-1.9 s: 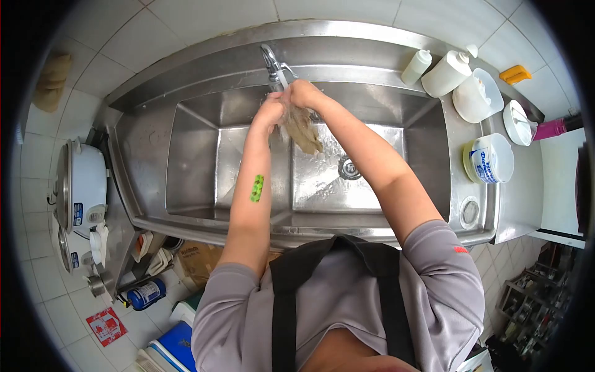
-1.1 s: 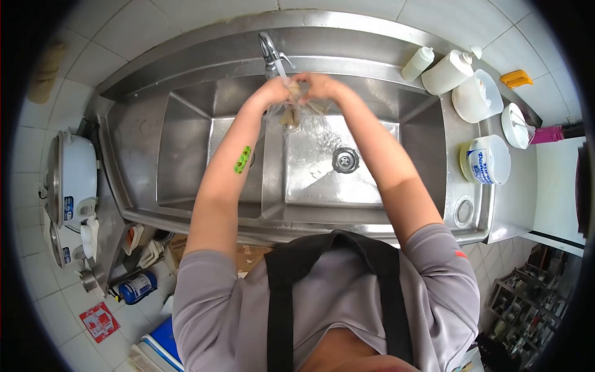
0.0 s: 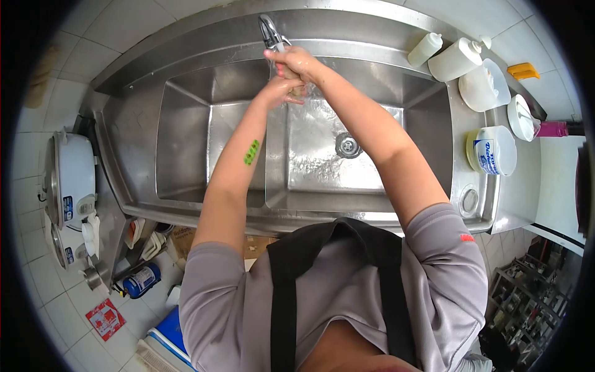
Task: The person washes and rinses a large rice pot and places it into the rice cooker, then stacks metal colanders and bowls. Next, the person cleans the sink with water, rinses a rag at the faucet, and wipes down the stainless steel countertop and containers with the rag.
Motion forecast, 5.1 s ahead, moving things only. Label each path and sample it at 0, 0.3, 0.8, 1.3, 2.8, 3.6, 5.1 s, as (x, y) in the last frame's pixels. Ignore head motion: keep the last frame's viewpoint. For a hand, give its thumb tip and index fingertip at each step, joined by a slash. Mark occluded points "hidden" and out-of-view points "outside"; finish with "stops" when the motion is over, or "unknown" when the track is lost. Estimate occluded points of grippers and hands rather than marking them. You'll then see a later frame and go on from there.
tan rag: (297, 92) (297, 92) (317, 120) (332, 142) (500, 275) (499, 158) (556, 207)
left hand: (304, 81)/(306, 82) (309, 82)/(314, 77) (324, 105)/(317, 110) (334, 152)/(322, 144) (498, 269)/(497, 263) (469, 188)/(468, 186) (469, 179)/(466, 177)
right hand: (269, 58)/(276, 62) (278, 64)/(269, 60) (304, 76)/(307, 89) (286, 20)/(284, 22) (520, 274)/(523, 268) (504, 146)/(504, 144) (577, 191)/(576, 182)

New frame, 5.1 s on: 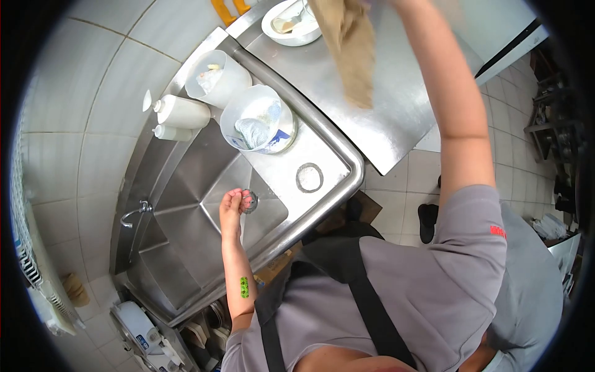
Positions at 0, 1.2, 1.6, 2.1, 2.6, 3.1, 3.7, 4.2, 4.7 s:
tan rag: (350, 45) (439, 100) (384, 170) (429, 186) (427, 120) (471, 42) (394, 11) outside (292, 17)
white bowl with glass and spoon: (293, 21) (293, 21) (293, 21) (293, 21) (293, 21) (293, 21) (294, 20) (309, 41) (318, 56)
left hand: (238, 193)/(241, 191) (224, 232)/(226, 229) (226, 195)/(230, 189) (229, 207)/(232, 200) (347, 131)/(353, 128) (333, 44)/(332, 48) (300, 31)/(305, 40) (318, 59)/(322, 63) (331, 76)/(326, 86)
right hand: outside (443, 70)/(451, 62) (385, 134)/(388, 116) (440, 171)/(440, 165) (432, 110)/(429, 101) (464, 45)/(465, 36) (393, 24)/(389, 10) (334, 1)/outside (284, 28)/(277, 21)

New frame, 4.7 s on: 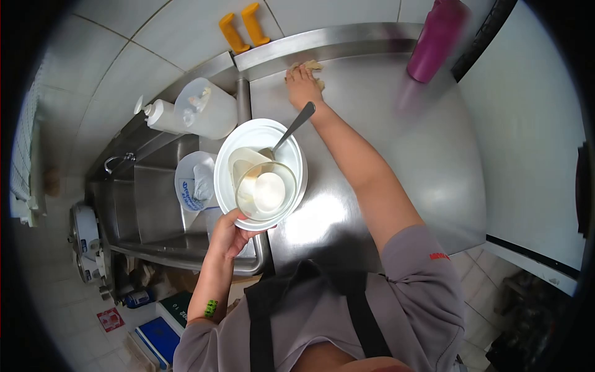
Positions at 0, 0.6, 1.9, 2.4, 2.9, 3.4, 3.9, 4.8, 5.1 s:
tan rag: (311, 73) hidden (463, 203) (270, 254) (478, 238) (481, 172) (445, 66) (461, 132) (291, 146)
white bowl with glass and spoon: (260, 174) (240, 175) (291, 90) stops
magenta water bottle: (435, 41) (435, 41) (435, 41) (435, 41) (435, 41) (419, 33) (397, 32) (375, 31) (373, 36)
left hand: (246, 213)/(257, 202) (231, 217)/(244, 204) (265, 127)/(275, 138) (242, 218)/(255, 209) (316, 201)/(319, 183) (452, 68)/(408, 35) (434, 52)/(409, 32) (389, 63)/(350, 49) (334, 195)/(329, 174)
right hand: (293, 84)/(292, 70) (282, 198)/(270, 185) (464, 208)/(471, 198) (285, 266)/(272, 257) (488, 233)/(494, 226) (472, 180)/(481, 167) (439, 74)/(443, 62) (457, 135)/(457, 125) (295, 158)/(289, 143)

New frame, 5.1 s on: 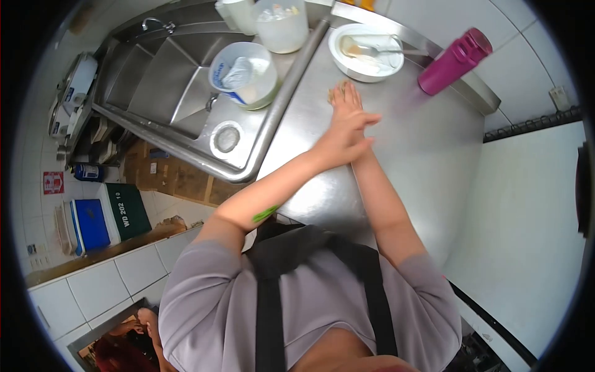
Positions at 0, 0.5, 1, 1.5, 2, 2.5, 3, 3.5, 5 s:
tan rag: (340, 90) (258, 118) (238, 133) (169, 128) (244, 130) (229, 150) (163, 128) (199, 114) (187, 137)
round metal sink strainer: (227, 139) (227, 139) (223, 138) (173, 102) (170, 87) (188, 106) (190, 118) (187, 124) (191, 120)
plastic tub with blue label: (244, 75) (244, 75) (244, 75) (244, 75) (244, 75) (244, 75) (244, 75) (241, 74) (213, 80)
left hand: (369, 138)/(376, 119) (149, 141)/(153, 134) (209, 152)/(221, 129) (172, 98)/(175, 100) (166, 84)/(177, 82) (182, 110)/(202, 96) (186, 129)/(206, 108) (207, 75)/(232, 78) (198, 79)/(209, 88)
right hand: (336, 102)/(341, 87) (267, 133)/(256, 118) (239, 140)/(239, 131) (171, 128)/(169, 125) (231, 116)/(252, 113) (233, 149)/(237, 146) (166, 117)/(171, 110) (198, 114)/(209, 109) (195, 125)/(215, 119)

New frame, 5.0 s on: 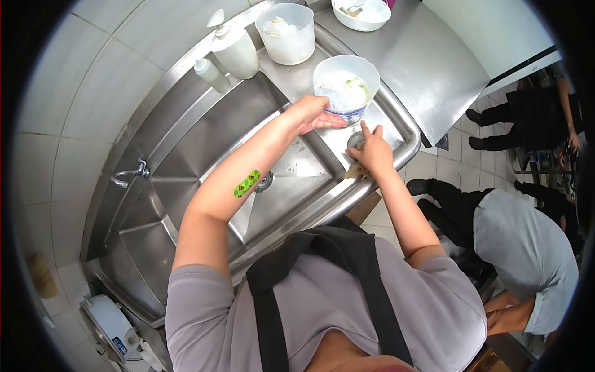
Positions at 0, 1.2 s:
tan rag: (358, 169) (361, 143)
translucent plastic container: (286, 33) (246, 101)
left hand: (329, 103)/(332, 109) (234, 128)/(251, 121)
right hand: (353, 153)/(367, 124) (347, 141)/(351, 131)

